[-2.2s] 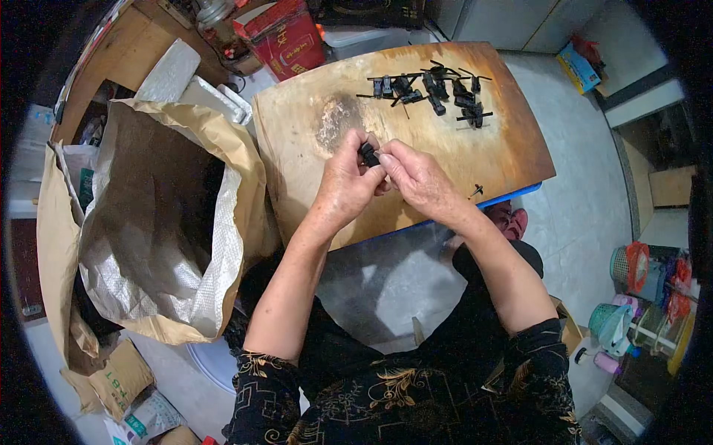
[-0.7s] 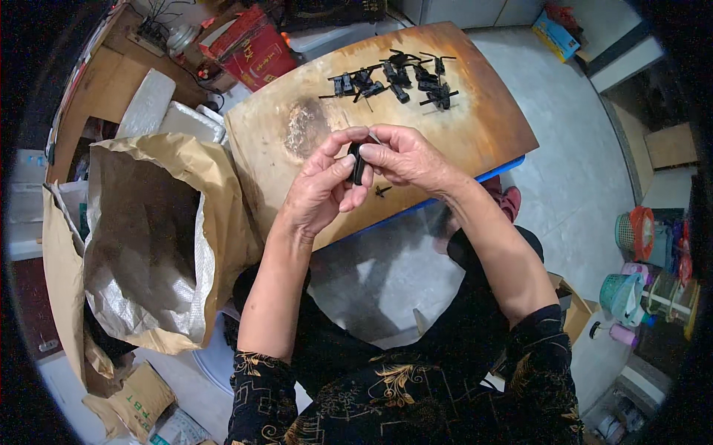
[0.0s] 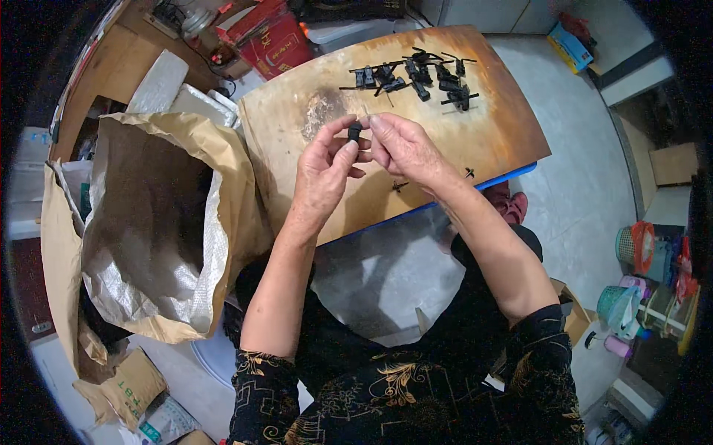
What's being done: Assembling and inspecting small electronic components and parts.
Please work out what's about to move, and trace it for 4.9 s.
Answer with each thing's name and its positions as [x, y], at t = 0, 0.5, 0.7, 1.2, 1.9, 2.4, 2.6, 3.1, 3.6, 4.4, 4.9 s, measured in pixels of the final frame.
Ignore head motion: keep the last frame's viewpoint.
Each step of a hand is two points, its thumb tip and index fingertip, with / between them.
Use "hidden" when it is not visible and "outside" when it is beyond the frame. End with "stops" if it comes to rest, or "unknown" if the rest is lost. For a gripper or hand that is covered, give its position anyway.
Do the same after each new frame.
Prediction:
small metal trimming knife: [367, 115] [344, 135] [343, 136] [355, 131] [432, 97] [463, 85] [468, 87] [393, 118] [387, 106] [351, 126] [351, 135]
black plastic part: [354, 132] [339, 134] [338, 135] [355, 126] [317, 174] hidden hidden hidden hidden hidden hidden
black plastic part: [457, 97] [457, 97] [457, 97] [457, 97] [457, 97] [457, 97] [455, 102] [337, 127] [338, 110] [337, 125] [340, 134]
left hand: [356, 144]/[355, 119] [340, 145]/[339, 120] [339, 147]/[338, 125] [356, 140]/[356, 118] [320, 188]/[317, 161] [252, 369]/[252, 360] [249, 349]/[249, 340] [350, 140]/[336, 106] [340, 128]/[333, 91] [361, 136]/[344, 118] [360, 149]/[346, 130]
right hand: [369, 123]/[358, 132] [349, 136]/[338, 132] [345, 137]/[334, 131] [360, 131]/[350, 129] [375, 130]/[375, 120] [461, 89]/[460, 88] [458, 88]/[455, 93] [379, 127]/[371, 133] [379, 115]/[371, 120] [360, 124]/[356, 134] [357, 140]/[359, 146]

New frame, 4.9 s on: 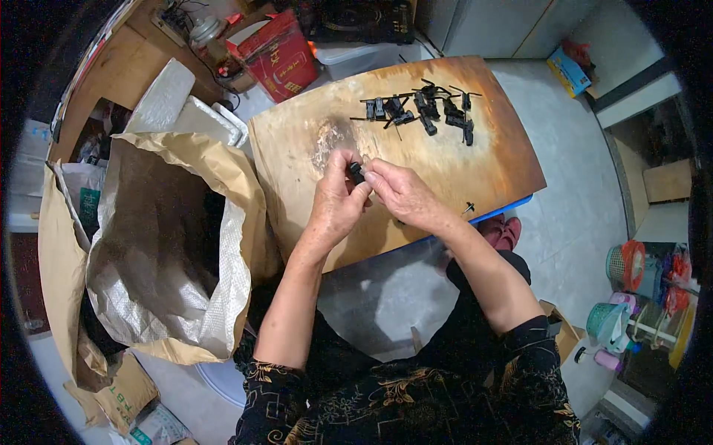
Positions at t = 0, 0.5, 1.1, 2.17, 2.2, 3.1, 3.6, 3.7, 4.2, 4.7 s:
small metal trimming knife: [363, 170] [382, 162] [408, 151] [390, 159] [390, 157] [381, 167] [378, 171] [376, 168] stops
black plastic part: [355, 172] [344, 163] [380, 178] [384, 179] [383, 179] [382, 168] [376, 173] [374, 170] stops
left hand: [371, 184]/[359, 166] [357, 165]/[347, 150] [374, 171]/[381, 150] [386, 186]/[386, 159] [385, 184]/[385, 157] [380, 175]/[379, 150] [374, 179]/[376, 155] [374, 177]/[373, 152] stops
right hand: [369, 176]/[370, 181] [366, 165]/[361, 161] [395, 165]/[389, 164] [383, 170]/[381, 173] [382, 168]/[379, 172] [386, 169]/[370, 162] [382, 173]/[368, 168] [379, 172]/[366, 168] [381, 169]/[368, 170] [372, 171]/[365, 175]

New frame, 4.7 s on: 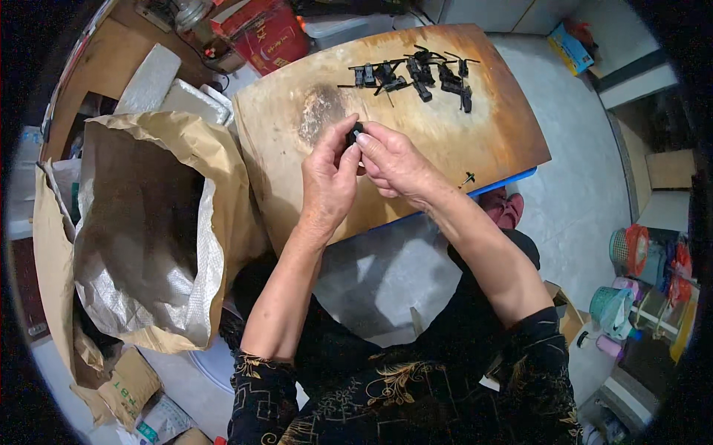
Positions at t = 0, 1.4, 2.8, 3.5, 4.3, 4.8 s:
small metal trimming knife: [358, 133] hidden [372, 143] [365, 139] [380, 132] [389, 127]
black plastic part: [451, 87] [451, 87] [360, 144] [362, 135] [351, 145] [346, 130]
black plastic part: [466, 100] [472, 106] stops
left hand: [355, 143]/[357, 118] [229, 352]/[221, 342] [368, 169]/[359, 133] [367, 149]/[364, 124] [356, 157]/[356, 134] [338, 138]/[338, 112]
right hand: [359, 137]/[351, 142] [471, 113]/[480, 104] [366, 150]/[364, 156] [369, 139]/[356, 132] [359, 145]/[352, 145] [380, 138]/[369, 140]

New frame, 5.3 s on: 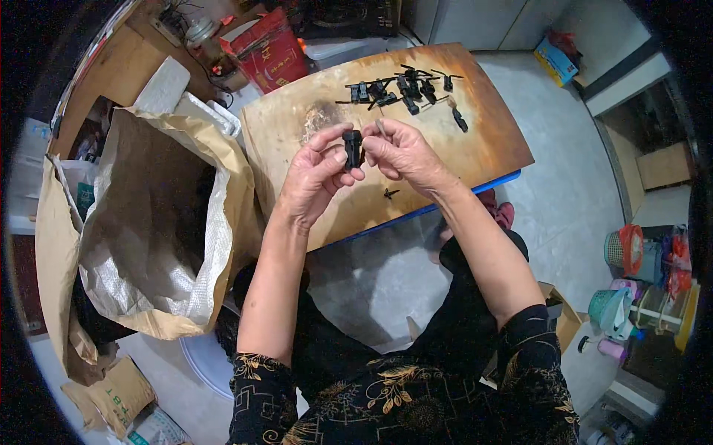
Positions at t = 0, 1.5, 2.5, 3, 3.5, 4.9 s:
small metal trimming knife: [381, 128] [347, 152] hidden hidden hidden [353, 149]
black plastic part: [352, 149] [337, 155] [343, 179] [343, 200] hidden hidden
black plastic part: [411, 106] [411, 106] [376, 125] [358, 181] [352, 152] [346, 147]
left hand: [345, 153]/[350, 128] [348, 163]/[340, 149] [330, 139]/[336, 146] [341, 164]/[361, 168] [359, 165]/[353, 141] [351, 157]/[345, 134]
right hand: [367, 138]/[363, 140] [347, 158]/[348, 162] [385, 132]/[385, 122] [383, 172]/[360, 159] [368, 155]/[355, 150] [355, 148]/[345, 146]

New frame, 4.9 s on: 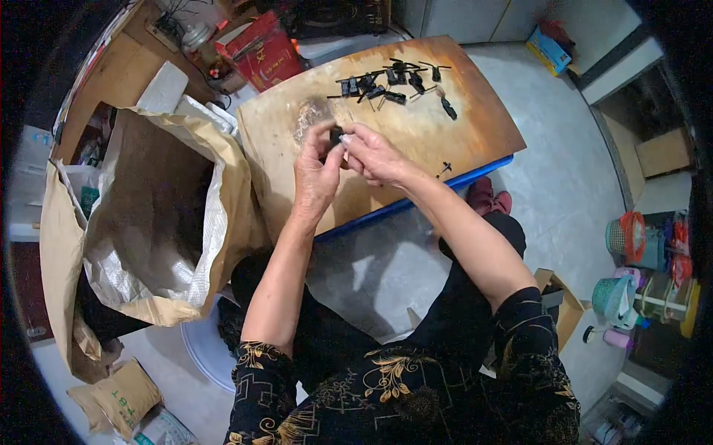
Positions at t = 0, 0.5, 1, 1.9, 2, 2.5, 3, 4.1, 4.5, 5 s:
small metal trimming knife: [343, 138] [366, 125] [368, 127] [344, 150] [346, 152] hidden hidden hidden hidden [362, 144]
black plastic part: [335, 136] [319, 133] [348, 146] [329, 148] [330, 149] [300, 170] hidden hidden hidden hidden
black plastic part: [396, 98] [396, 98] [396, 98] [396, 98] [396, 98] [396, 98] [390, 102] [346, 162] [341, 134] [353, 143]
left hand: [341, 146]/[334, 124] [315, 134]/[317, 119] [354, 151]/[354, 130] [349, 160]/[340, 148] [349, 160]/[340, 147] [313, 177]/[304, 167] [235, 354]/[228, 346] [340, 152]/[356, 144] [354, 145]/[346, 125] [367, 154]/[361, 139]
right hand: [345, 137]/[336, 136] [354, 134]/[350, 133] [358, 140]/[355, 144] [349, 153]/[349, 164] [350, 154]/[348, 162] [331, 162]/[327, 165] [399, 109]/[406, 101] [370, 153]/[344, 138] [369, 136]/[366, 139] [366, 146]/[366, 153]

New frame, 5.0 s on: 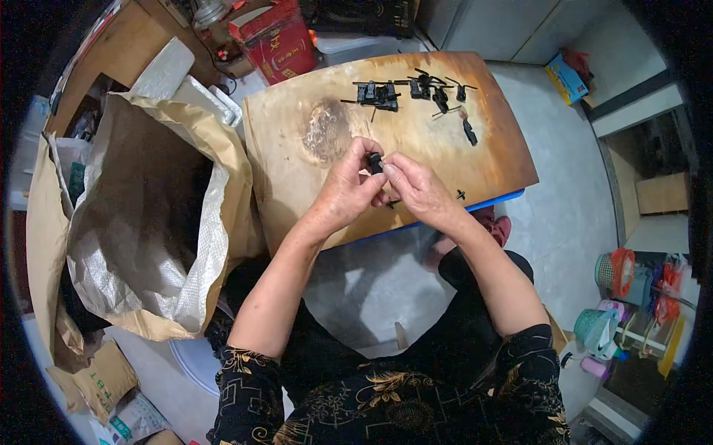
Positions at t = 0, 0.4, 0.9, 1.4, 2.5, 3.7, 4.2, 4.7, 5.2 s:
small metal trimming knife: [382, 164] [392, 152] [406, 136] [398, 146] [379, 151] hidden [403, 147] [390, 157] hidden
black plastic part: [374, 164] [365, 152] [367, 149] [386, 166] [379, 147] [352, 176] [353, 208] hidden hidden
black plastic part: [441, 101] [441, 101] [441, 101] [441, 101] [441, 101] [443, 112] [375, 155] [371, 165] [370, 163]
left hand: [386, 176]/[381, 159] [372, 161]/[368, 142] [361, 147]/[368, 128] [387, 176]/[393, 151] [378, 158]/[379, 137] [347, 156]/[349, 159] [387, 173]/[376, 144] [383, 179]/[378, 150] [377, 176]/[376, 151]
right hand: [386, 167]/[384, 173] [373, 155]/[371, 157] [389, 142]/[384, 143] [386, 161]/[379, 162] [383, 154]/[368, 149] [445, 121]/[445, 117] [394, 152]/[395, 164] [377, 165]/[381, 163] [382, 163]/[377, 177]

